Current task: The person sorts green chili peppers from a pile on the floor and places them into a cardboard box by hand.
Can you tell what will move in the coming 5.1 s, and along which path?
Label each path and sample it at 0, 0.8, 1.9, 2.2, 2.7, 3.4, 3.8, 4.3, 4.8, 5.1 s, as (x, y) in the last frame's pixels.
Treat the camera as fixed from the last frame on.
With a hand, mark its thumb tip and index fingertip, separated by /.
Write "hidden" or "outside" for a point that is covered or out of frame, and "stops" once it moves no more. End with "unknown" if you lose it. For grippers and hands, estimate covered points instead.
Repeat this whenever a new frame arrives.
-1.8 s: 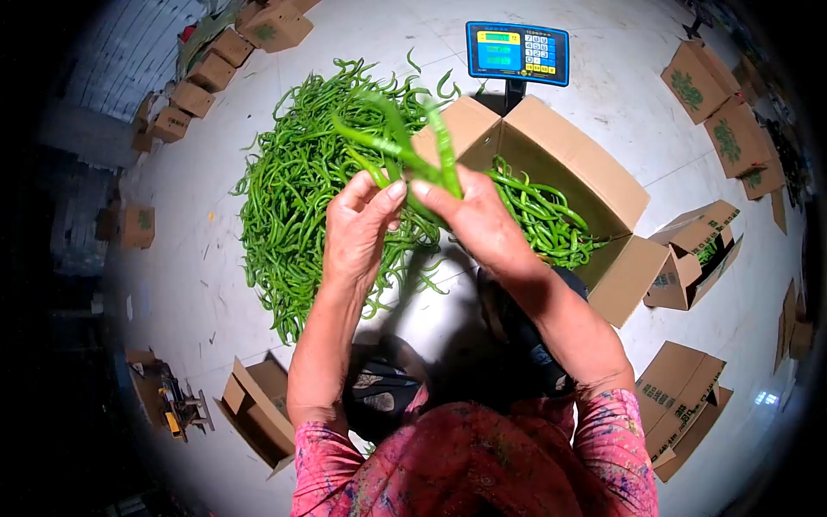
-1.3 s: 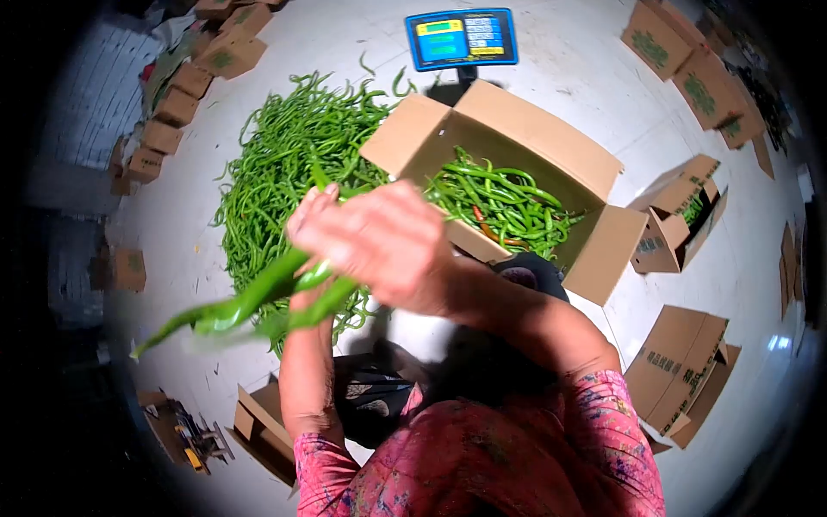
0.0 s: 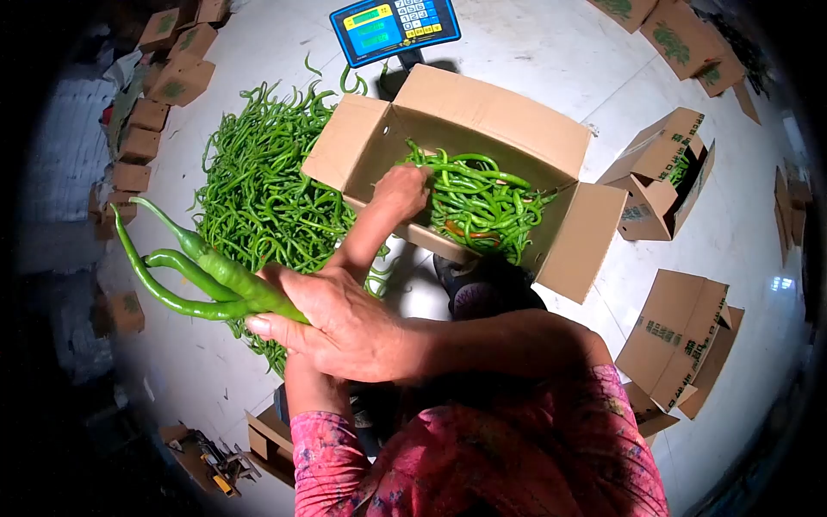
bunch of green chili peppers: (226, 284) (235, 257) (295, 169) (336, 144) (274, 184) (302, 170) (288, 178) (316, 157) (240, 225) (300, 203)
green chili pepper: (194, 273) (201, 240) (250, 177) (266, 203) (382, 176) hidden hidden hidden hidden hidden
left hand: (422, 190)/(426, 177) (472, 170)/(473, 165) (260, 194)/(265, 173) (250, 199)/(258, 175) (343, 175)/(356, 158) (245, 200)/(293, 166) (253, 197)/(271, 173) (332, 180)/(336, 160) (245, 217)/(255, 203) (262, 213)/(273, 202)
right hand: (261, 322)/(264, 298) (272, 304)/(271, 281) (290, 199)/(280, 201) (313, 165)/(305, 163) (264, 235)/(265, 241) (288, 221)/(278, 208) (291, 233)/(287, 199) (278, 218)/(277, 211) (292, 268)/(245, 235) (345, 333)/(338, 326)

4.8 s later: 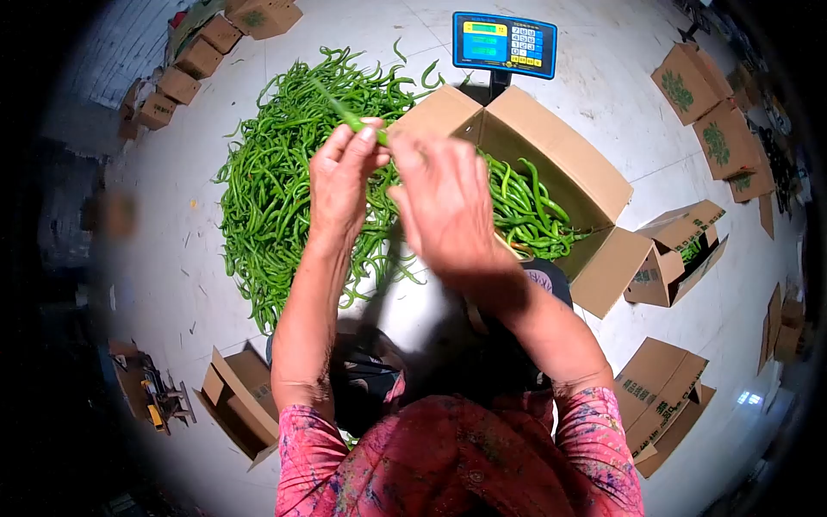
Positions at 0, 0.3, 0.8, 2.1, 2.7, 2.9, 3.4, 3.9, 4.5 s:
bunch of green chili peppers: (372, 131) (410, 146) hidden hidden hidden hidden hidden hidden hidden
bunch of green chili peppers: hidden hidden hidden (258, 273) (249, 271) (242, 281) (204, 261) (184, 239) (221, 227)
left hand: (371, 129)/(380, 124) (371, 139)/(381, 136) (295, 240)/(291, 233) (261, 278)/(255, 280) (261, 269)/(257, 269) (251, 279)/(249, 277) (212, 259)/(211, 257) (186, 242)/(188, 231) (224, 226)/(236, 222)
right hand: (409, 187)/(401, 133) (396, 281)/(392, 273) (388, 280)/(371, 270) (354, 290)/(335, 267) (348, 279)/(328, 262) (346, 277)/(324, 261) (346, 274)/(324, 258) (310, 244)/(298, 218) (301, 227)/(278, 208)

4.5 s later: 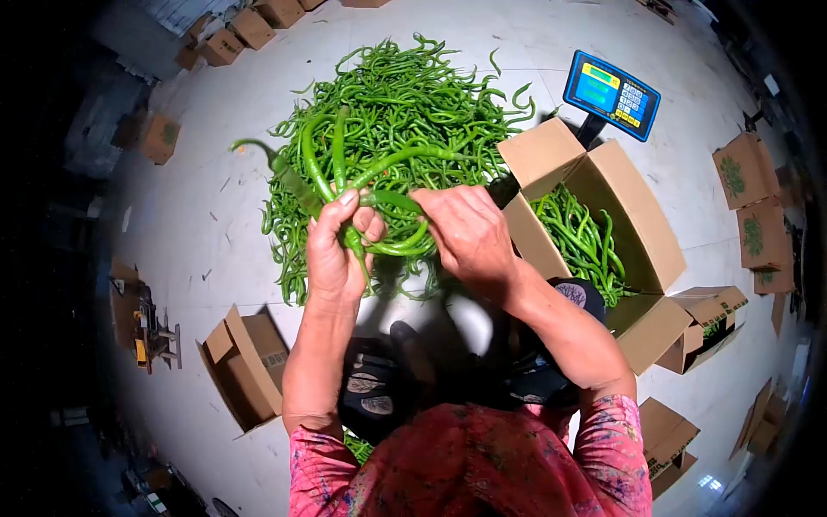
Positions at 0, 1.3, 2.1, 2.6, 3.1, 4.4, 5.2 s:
bunch of green chili peppers: (339, 191) (390, 205) (417, 188) (435, 191) (426, 198) (442, 197) (460, 199)
left hand: (342, 192)/(358, 191) (393, 219)/(409, 226) (404, 238)/(412, 217) (422, 247)/(424, 220) (418, 245)/(423, 225) (423, 240)/(424, 220) (368, 220)/(368, 202)
right hand: (436, 223)/(423, 194) (438, 226)/(448, 204) (488, 172)/(464, 170) (432, 214)/(435, 199) (421, 218)/(426, 205) (426, 215)/(427, 199) (455, 193)/(442, 179)

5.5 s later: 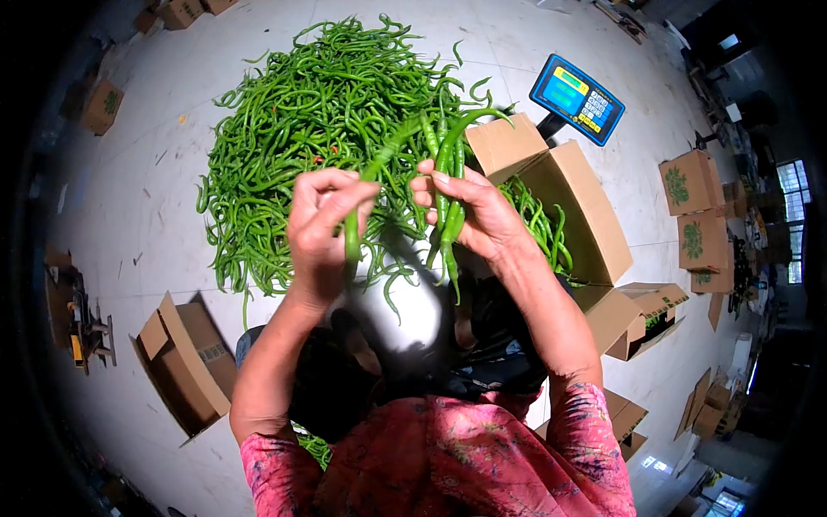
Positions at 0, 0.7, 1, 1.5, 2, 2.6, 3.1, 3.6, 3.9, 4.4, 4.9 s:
bunch of green chili peppers: (447, 187) (441, 185) (429, 189) (420, 194) (410, 174) (375, 191) (358, 191) (390, 168) (506, 132) (606, 244) hidden
left hand: (367, 201)/(376, 184) (392, 218)/(396, 203) (412, 229)/(404, 203) (397, 230)/(401, 203) (406, 216)/(411, 192) (383, 210)/(393, 178) (360, 182)/(384, 156) (405, 188)/(397, 165) (510, 162)/(506, 122) (592, 233)/(608, 211) (309, 268)/(314, 249)
right hand: (439, 173)/(425, 168) (432, 178)/(428, 163) (424, 181)/(418, 166) (406, 186)/(407, 175) (395, 190)/(394, 176) (405, 198)/(407, 166) (406, 350)/(391, 344) (396, 342)/(394, 333) (404, 328)/(403, 320) (421, 329)/(426, 318) (395, 326)/(393, 313)

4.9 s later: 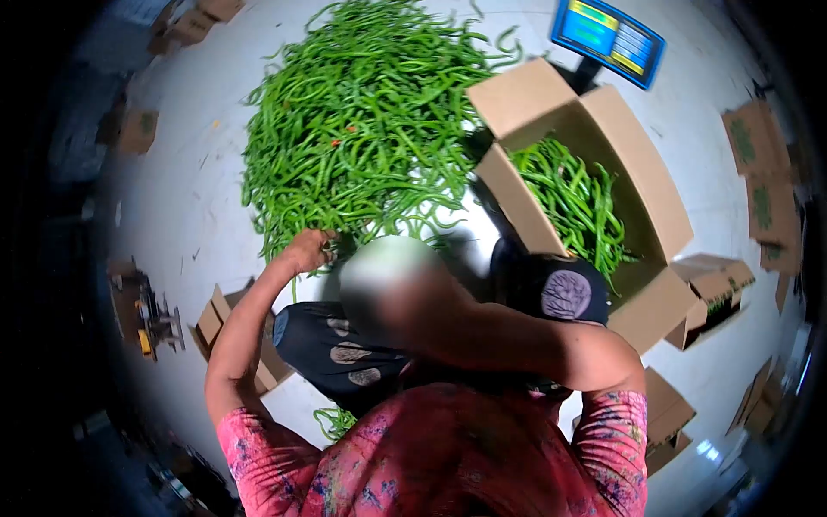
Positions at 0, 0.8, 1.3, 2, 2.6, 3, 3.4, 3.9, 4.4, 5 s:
bunch of green chili peppers: hidden hidden hidden hidden (291, 142) (292, 142) (268, 151) (263, 165) (263, 173) (253, 215)
left hand: (329, 254)/(334, 235) (292, 202)/(287, 172) (311, 181)/(309, 174) (346, 184)/(344, 165) (302, 142)/(284, 129) (290, 148)/(276, 136) (262, 158)/(250, 140) (254, 160)/(249, 144) (263, 160)/(263, 144) (227, 184)/(239, 152)
right hand: (393, 317)/(391, 305) (419, 308)/(393, 284) (411, 301)/(383, 269) (405, 298)/(381, 268) (398, 293)/(374, 263) (397, 293)/(372, 268) (409, 302)/(389, 268) (429, 288)/(393, 249) (410, 251)/(405, 243) (389, 176)/(388, 172)

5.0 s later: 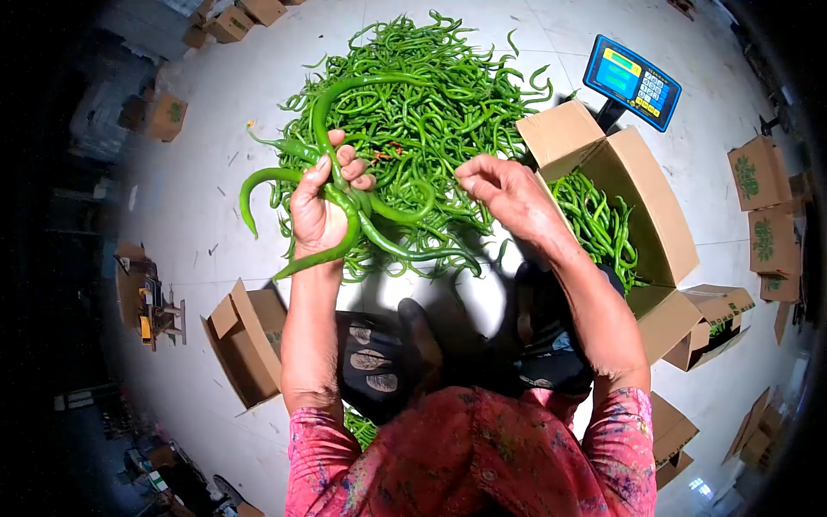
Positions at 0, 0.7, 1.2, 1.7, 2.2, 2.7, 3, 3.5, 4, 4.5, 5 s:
bunch of green chili peppers: (341, 194) (408, 215) (383, 213) (393, 217) (409, 207) (399, 211) (397, 215) (396, 209) (401, 207) (421, 190) (429, 192)
left hand: (322, 160)/(337, 133) (424, 202)/(443, 187) (368, 176)/(396, 154) (387, 178)/(391, 170) (404, 184)/(412, 176) (387, 188)/(394, 162) (379, 187)/(388, 168) (367, 176)/(380, 166) (367, 183)/(368, 166) (403, 181)/(411, 159) (410, 190)/(422, 163)
right hand: (470, 181)/(465, 179) (463, 126)/(448, 132) (469, 169)/(453, 169) (477, 151)/(474, 151) (414, 218)/(422, 197) (419, 199)/(420, 194) (437, 173)/(434, 166) (413, 226)/(413, 202) (427, 220)/(419, 202) (416, 203)/(418, 179) (436, 196)/(431, 177)

